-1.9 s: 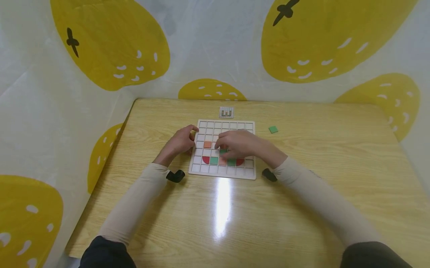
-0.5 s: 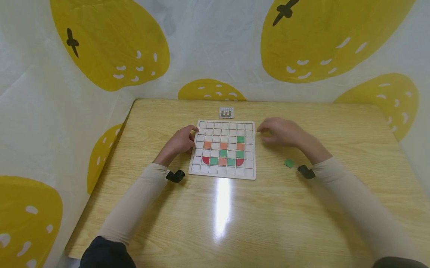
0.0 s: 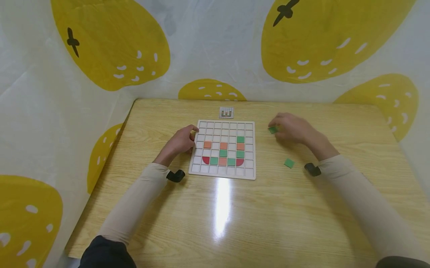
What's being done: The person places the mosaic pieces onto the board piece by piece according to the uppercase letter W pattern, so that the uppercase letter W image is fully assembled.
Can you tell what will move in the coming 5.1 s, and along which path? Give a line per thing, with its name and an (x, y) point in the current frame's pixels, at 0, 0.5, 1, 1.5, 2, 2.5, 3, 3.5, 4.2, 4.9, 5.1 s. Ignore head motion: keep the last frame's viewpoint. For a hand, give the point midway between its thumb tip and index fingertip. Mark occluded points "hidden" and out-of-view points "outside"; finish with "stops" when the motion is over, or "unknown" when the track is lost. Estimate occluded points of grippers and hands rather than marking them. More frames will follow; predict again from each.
green square mosaic tile: (273, 130) (274, 132) (273, 133) (273, 134) (272, 136) (270, 135) (266, 135) (258, 136) (241, 139) (225, 143) (221, 144)
right hand: (278, 131) (279, 132) (279, 134) (279, 136) (279, 136) (277, 137) (274, 136) (264, 137) (246, 140) (230, 144) (225, 146)

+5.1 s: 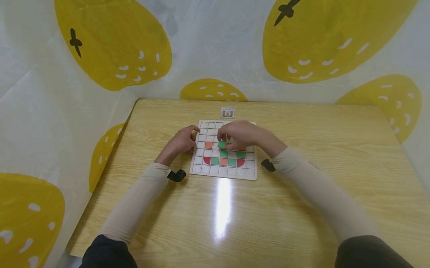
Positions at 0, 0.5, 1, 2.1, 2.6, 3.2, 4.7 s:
green square mosaic tile: (222, 144) (214, 149) (208, 151) stops
right hand: (226, 146) (218, 150) (213, 151) (220, 149) (238, 146) (260, 149) (295, 166)

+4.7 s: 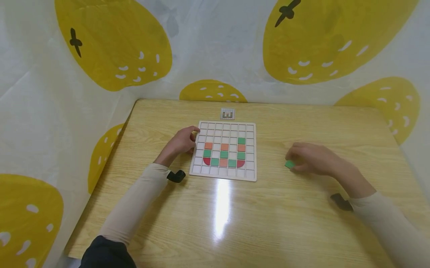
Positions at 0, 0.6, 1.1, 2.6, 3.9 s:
green square mosaic tile: (290, 165) (290, 163) (288, 162) (262, 143) (228, 139)
right hand: (295, 166) (295, 166) (294, 164) (268, 145) (233, 140)

